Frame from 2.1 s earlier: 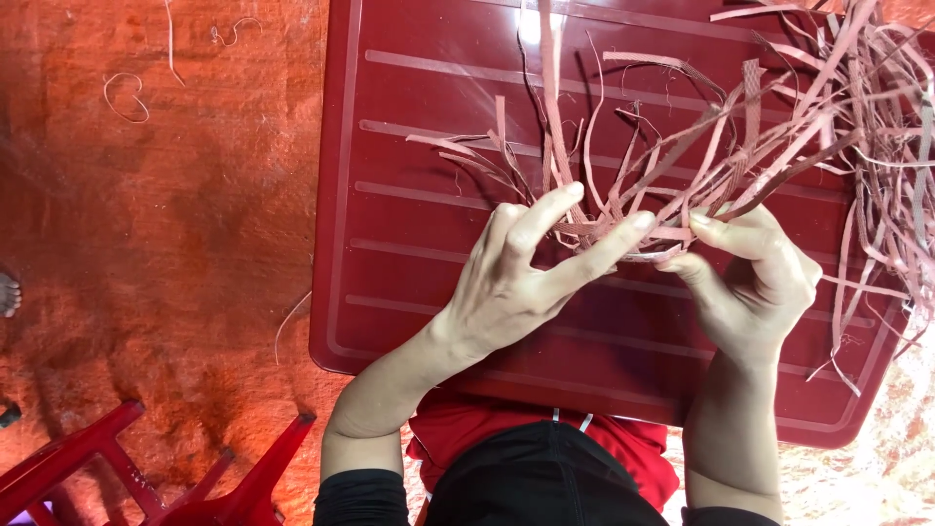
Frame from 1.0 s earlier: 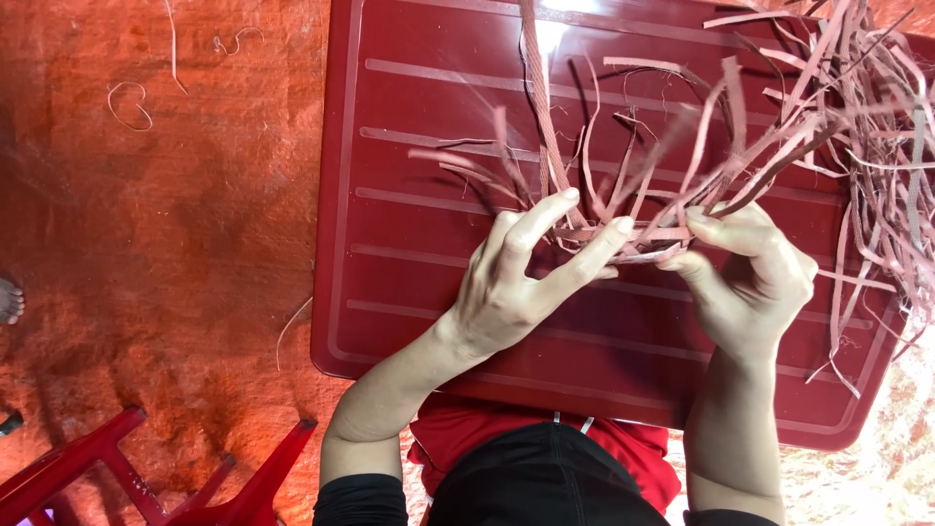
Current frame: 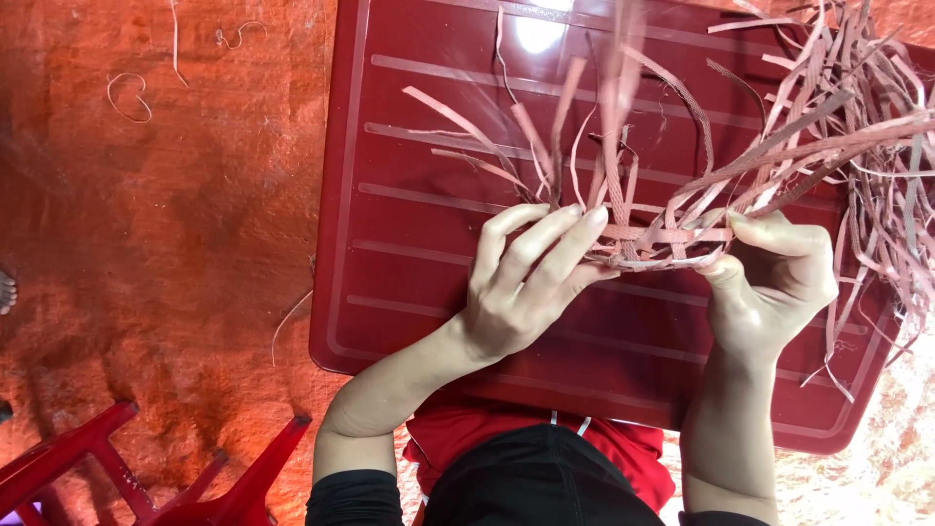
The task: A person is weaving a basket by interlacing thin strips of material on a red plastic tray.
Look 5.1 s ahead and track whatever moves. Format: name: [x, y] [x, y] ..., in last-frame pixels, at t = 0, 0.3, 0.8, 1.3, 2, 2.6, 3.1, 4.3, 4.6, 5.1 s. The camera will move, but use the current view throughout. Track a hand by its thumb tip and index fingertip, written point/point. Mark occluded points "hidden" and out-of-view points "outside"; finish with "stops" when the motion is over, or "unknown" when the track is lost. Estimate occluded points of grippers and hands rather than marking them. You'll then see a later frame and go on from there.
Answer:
partly woven pink strip basket: [649, 241] [646, 240] [638, 237] [634, 239] [654, 245] [650, 239] [642, 241] [625, 240] stops
left hand: [614, 260]/[595, 219] [602, 261]/[596, 209] [610, 239]/[619, 209] [615, 260]/[590, 222] [616, 276]/[581, 225] [605, 257]/[579, 221] [627, 274]/[566, 204] [615, 251]/[620, 229] [616, 254]/[615, 227] [620, 247]/[608, 211]
right hand: [712, 262]/[746, 229] [712, 262]/[747, 229] [693, 252]/[729, 221] [695, 257]/[726, 222] [732, 259]/[763, 231] [718, 254]/[745, 227] [694, 265]/[727, 236] [648, 269]/[680, 234] stops

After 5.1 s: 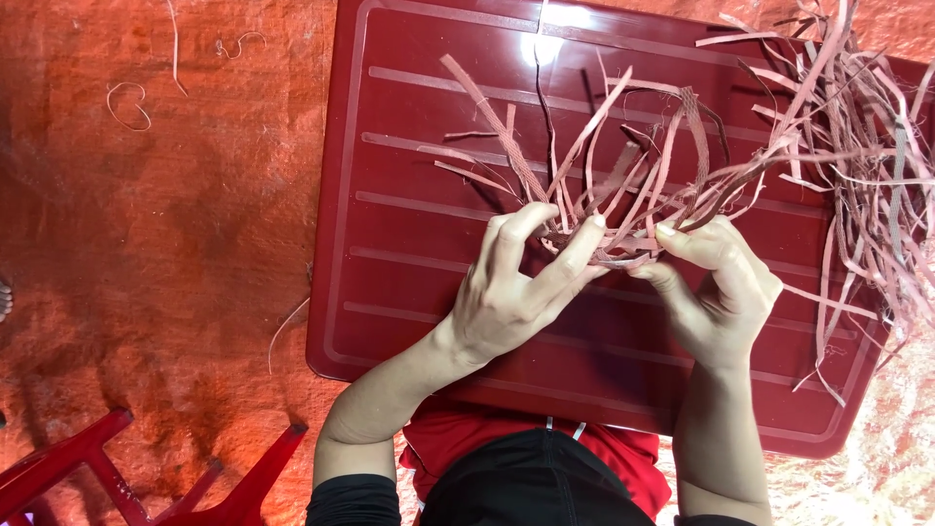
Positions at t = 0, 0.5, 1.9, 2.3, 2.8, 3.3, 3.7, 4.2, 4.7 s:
partly woven pink strip basket: [608, 244] [607, 246] [585, 247] [587, 249] [586, 250] [588, 250] [583, 256] [594, 251] [605, 245]
left hand: [607, 255]/[595, 220] [611, 263]/[589, 232] [570, 260]/[599, 242] [568, 259]/[587, 257] [568, 245]/[566, 231] [576, 253]/[576, 248] [558, 251]/[556, 259] [607, 262]/[626, 287] [616, 273]/[635, 244]
right hand: [634, 271]/[663, 239] [633, 273]/[661, 240] [593, 269]/[600, 248] [594, 274]/[596, 248] [592, 277]/[590, 257] [584, 280]/[582, 257] [589, 285]/[587, 272] [617, 271]/[616, 253] [612, 283]/[647, 262]

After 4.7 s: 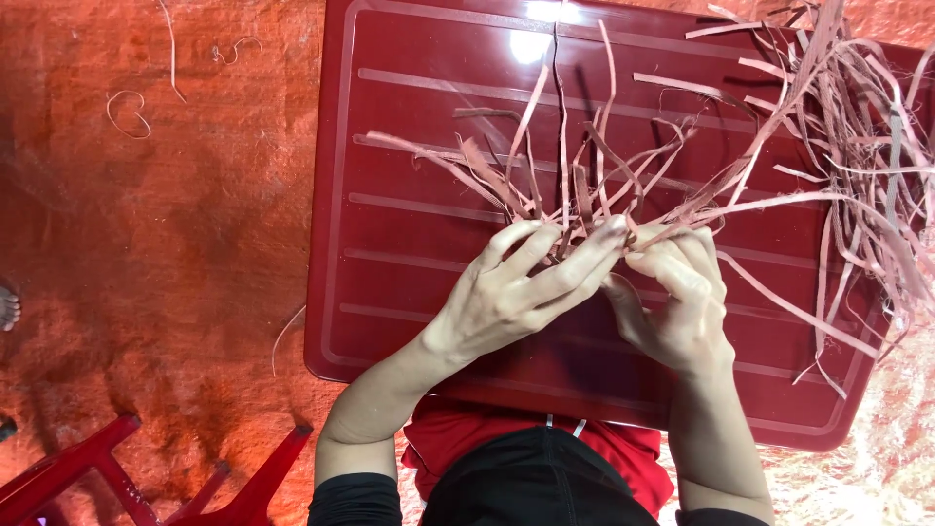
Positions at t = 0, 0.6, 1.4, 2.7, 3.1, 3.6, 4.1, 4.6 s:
left hand: [601, 268]/[620, 240] [588, 261]/[598, 232] [581, 280]/[565, 253] [590, 273]/[586, 266] [582, 284]/[599, 282] [560, 249]/[559, 252] [565, 260]/[558, 259] [575, 270]/[588, 266]
right hand: [600, 279]/[634, 257] [589, 290]/[645, 264] [708, 282]/[728, 259] [622, 260]/[649, 254] [639, 239]/[636, 220] [609, 260]/[625, 253] [641, 264]/[634, 251] [640, 264]/[648, 259]

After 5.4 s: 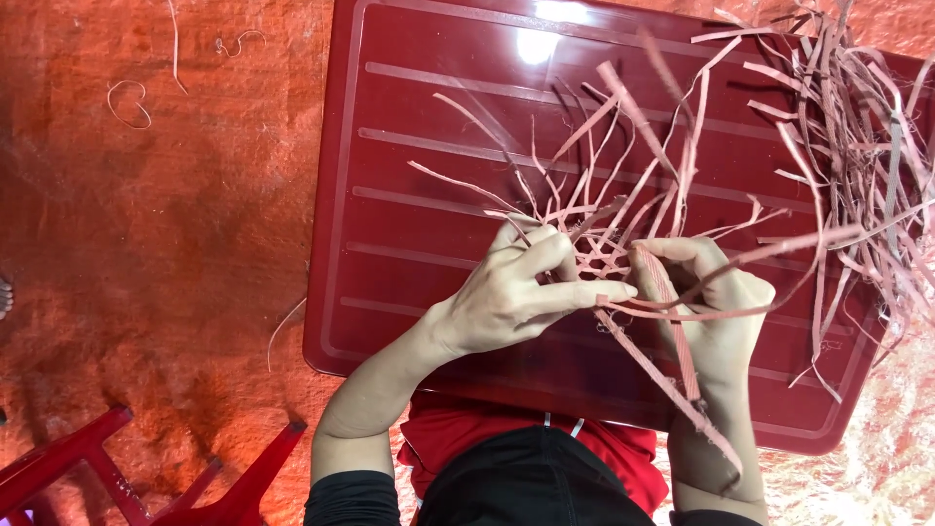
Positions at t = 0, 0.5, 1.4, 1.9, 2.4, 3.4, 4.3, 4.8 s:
left hand: [590, 290]/[626, 288] [596, 294]/[638, 313] [590, 267]/[614, 258] [599, 284]/[630, 266] [594, 280]/[615, 267] [586, 287]/[617, 268] [576, 259]/[585, 249] [585, 239]/[602, 223]
right hand: [640, 255]/[644, 247] [625, 263]/[646, 283] [636, 256]/[652, 239] [634, 264]/[646, 256] [635, 269]/[668, 236] [658, 304]/[651, 297] [635, 267]/[650, 269] [625, 227]/[646, 237]

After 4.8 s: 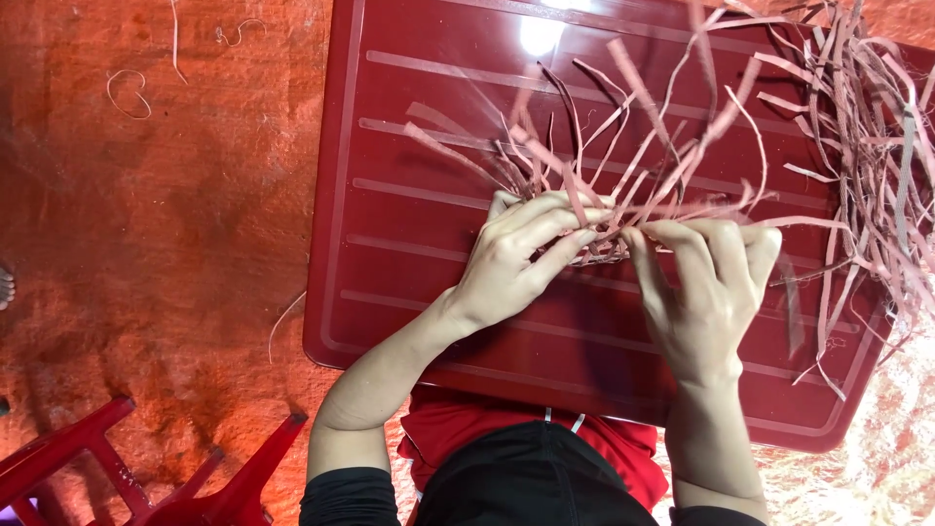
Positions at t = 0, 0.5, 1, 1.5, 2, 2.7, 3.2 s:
left hand: [588, 234]/[606, 218] [581, 226]/[595, 207] [593, 224]/[592, 207] [584, 226]/[579, 216] [578, 223]/[580, 214] [575, 232]/[572, 229] [591, 227]/[582, 204]
right hand: [629, 222]/[650, 232] [628, 222]/[632, 230] [628, 227]/[630, 221] [636, 230]/[650, 235] [636, 227]/[649, 236] [620, 244]/[630, 250] [628, 229]/[645, 242]

